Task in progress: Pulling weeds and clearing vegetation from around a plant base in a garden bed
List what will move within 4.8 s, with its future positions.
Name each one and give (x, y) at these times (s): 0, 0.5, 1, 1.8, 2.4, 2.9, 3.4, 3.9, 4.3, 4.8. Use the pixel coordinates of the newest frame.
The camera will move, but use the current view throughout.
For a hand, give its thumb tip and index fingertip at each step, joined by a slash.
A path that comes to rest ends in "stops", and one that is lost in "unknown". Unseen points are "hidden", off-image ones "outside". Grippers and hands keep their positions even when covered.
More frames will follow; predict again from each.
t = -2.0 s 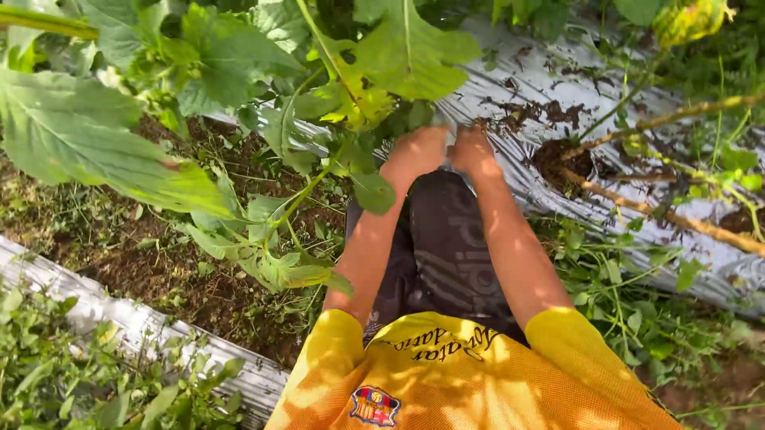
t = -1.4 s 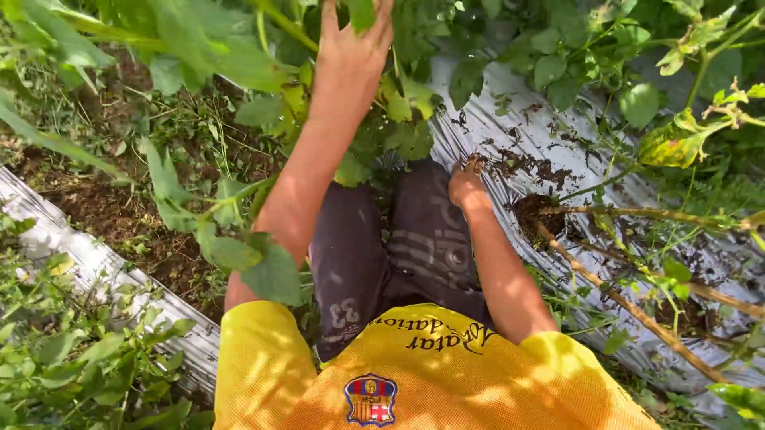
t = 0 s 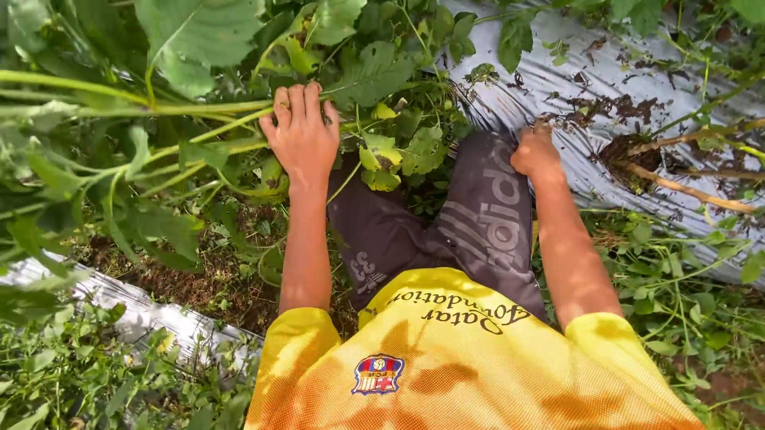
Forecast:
tall thick-stemmed broadleaf weed: (269, 113) (285, 191) (315, 232) (292, 225) (319, 214) stops
small weed with fibrous roots: hidden hidden (421, 110) (413, 118) (418, 114) (419, 120) (429, 113) (421, 131) (410, 135) (435, 171)
left hand: (325, 101)/(314, 90) (324, 166)/(322, 158) (346, 211)/(339, 204) (352, 205)/(341, 229) (411, 127)/(403, 129) (410, 135)/(400, 133) (434, 123)/(425, 139) (430, 142)/(416, 156) (405, 159)/(390, 155) (412, 195)/(402, 187)
right hand: (519, 151)/(526, 129) (445, 110)/(428, 89) (426, 117)/(422, 106) (425, 103)/(430, 105) (428, 99)/(467, 91) (419, 107)/(426, 100) (428, 80)/(432, 89) (440, 107)/(431, 113) (427, 110)/(419, 120) (451, 157)/(430, 167)

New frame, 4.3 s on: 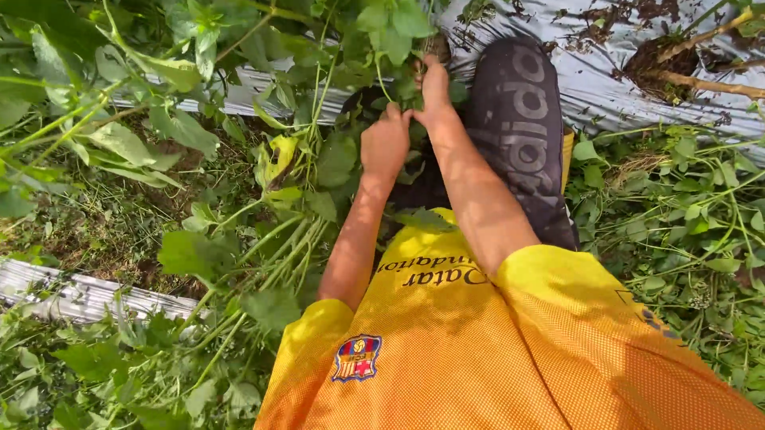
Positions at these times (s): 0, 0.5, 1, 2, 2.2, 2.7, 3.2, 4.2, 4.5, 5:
tall thick-stemmed broadleaf weed: (305, 225) (305, 225) (305, 225) (299, 158) (297, 168) (304, 182) (311, 178) (317, 177) (326, 181) (339, 191)
small weed with fibrous roots: (412, 90) (446, 122) (448, 118) hidden hidden hidden hidden hidden hidden hidden
left hand: (412, 117)/(396, 116) (427, 153)/(415, 147) (431, 150)/(413, 142) (382, 110)/(367, 122) (372, 103)/(370, 122) (345, 121)/(359, 133) (363, 118)/(362, 147) (408, 110)/(387, 107) (407, 114)/(391, 111) (410, 116)/(400, 115)
right hand: (425, 58)/(419, 71) (460, 102)/(440, 120) (452, 125)/(455, 146) (424, 64)/(427, 87) (421, 74)/(419, 84) (418, 88)/(418, 99) (416, 94)/(420, 105) (414, 92)/(415, 100) (425, 85)/(428, 89) (422, 80)/(418, 88)

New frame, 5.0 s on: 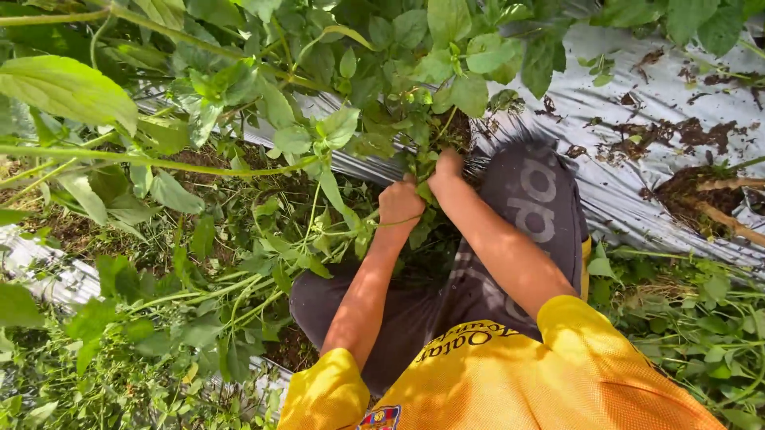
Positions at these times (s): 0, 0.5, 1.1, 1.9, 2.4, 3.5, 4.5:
tall thick-stemmed broadleaf weed: (329, 245) (330, 247) (345, 286) (377, 284) (393, 286) (382, 275) (267, 290)
bunch of thin leafy weeds: hidden hidden hidden hidden (414, 135) (414, 135) (406, 117)
left hand: (415, 184)/(407, 180) (436, 178)/(417, 187) (436, 189)/(428, 190) (449, 213)/(435, 214) (461, 220)/(446, 219) (463, 244)/(458, 222) (370, 146)/(384, 140)
right hand: (439, 145)/(434, 151) (450, 146)/(440, 149) (450, 132)/(447, 149) (447, 156)/(444, 172) (443, 170)/(448, 184) (475, 240)/(485, 226) (460, 199)/(454, 200)

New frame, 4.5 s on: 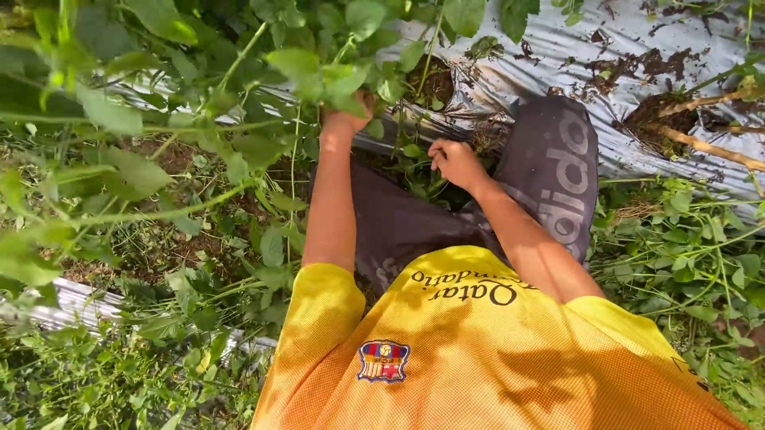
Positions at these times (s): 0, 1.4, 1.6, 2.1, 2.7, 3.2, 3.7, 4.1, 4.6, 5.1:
bunch of thin leafy weeds: (371, 78) (378, 101) (395, 108) (423, 105) (409, 114) (406, 106) (412, 109) (418, 119) (405, 120) (414, 124)
left hand: (337, 111)/(351, 105) (379, 121)/(372, 112) (380, 120)/(382, 86) (423, 84)/(421, 69) (410, 94)/(388, 110) (415, 100)/(391, 99) (431, 112)/(400, 91) (418, 109)/(388, 62) (421, 103)/(387, 113) (418, 110)/(400, 118)
right hand: (435, 153)/(429, 155) (444, 90)/(441, 93) (434, 89)/(427, 92) (421, 104)/(420, 116) (418, 109)/(419, 122) (406, 123)/(409, 128) (407, 120)/(420, 119) (415, 127)/(415, 129) (397, 130)/(407, 129) (414, 131)/(413, 137)

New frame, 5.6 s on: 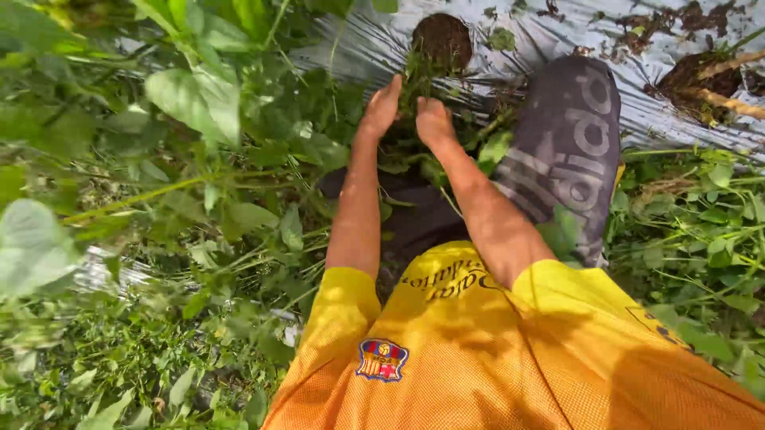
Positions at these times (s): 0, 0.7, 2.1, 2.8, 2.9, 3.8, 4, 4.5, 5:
bunch of thin leafy weeds: (409, 102) (404, 113) (405, 111) (401, 116) (401, 116) (391, 95) (392, 96) (389, 87) (395, 93)
left hand: (399, 74)/(399, 78) (381, 81)/(387, 102) (405, 104)/(399, 115) (399, 106)/(388, 113) (399, 107)/(392, 116) (385, 85)/(386, 99) (389, 92)/(387, 99) (389, 98)/(382, 93) (390, 104)/(393, 91)
right hand: (419, 101)/(420, 103) (435, 118)/(439, 130) (400, 78)/(416, 90) (398, 85)/(415, 90) (397, 86)/(416, 91) (392, 61)/(416, 73) (398, 48)/(410, 45) (404, 50)/(410, 58) (415, 59)/(421, 63)

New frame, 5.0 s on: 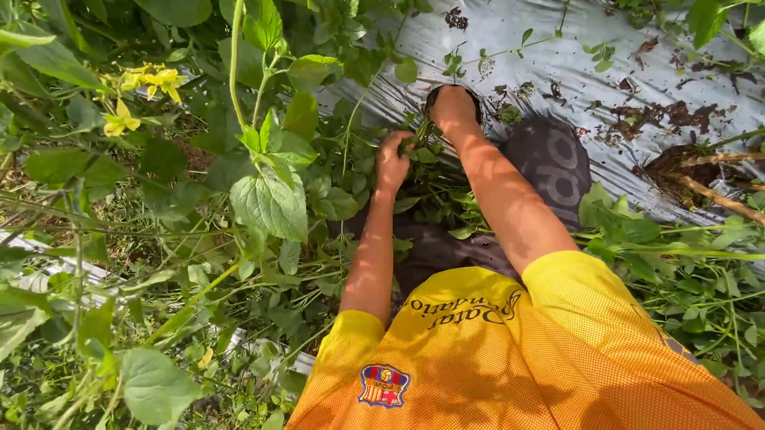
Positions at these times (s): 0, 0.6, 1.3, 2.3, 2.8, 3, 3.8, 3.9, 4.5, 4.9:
bunch of thin leafy weeds: (415, 137) (416, 135) (417, 141) (413, 139) (410, 144) (409, 146) (428, 193) (424, 200) (334, 214) (337, 251)
left hand: (409, 147)/(414, 136) (414, 122)/(406, 124) (428, 123)/(411, 138) (420, 134)/(424, 144) (390, 167)/(405, 161) (408, 132)/(410, 140) (443, 211)/(438, 201) (442, 213)/(434, 187) (333, 192)/(340, 190) (335, 187)/(348, 191)
right hand: (436, 108)/(441, 112) (431, 122)/(434, 125) (432, 129)/(434, 129) (414, 117)/(426, 134) (417, 123)/(417, 132) (412, 132)/(415, 137) (424, 179)/(419, 181) (433, 173)/(425, 179) (423, 138)/(426, 146) (434, 136)/(429, 152)

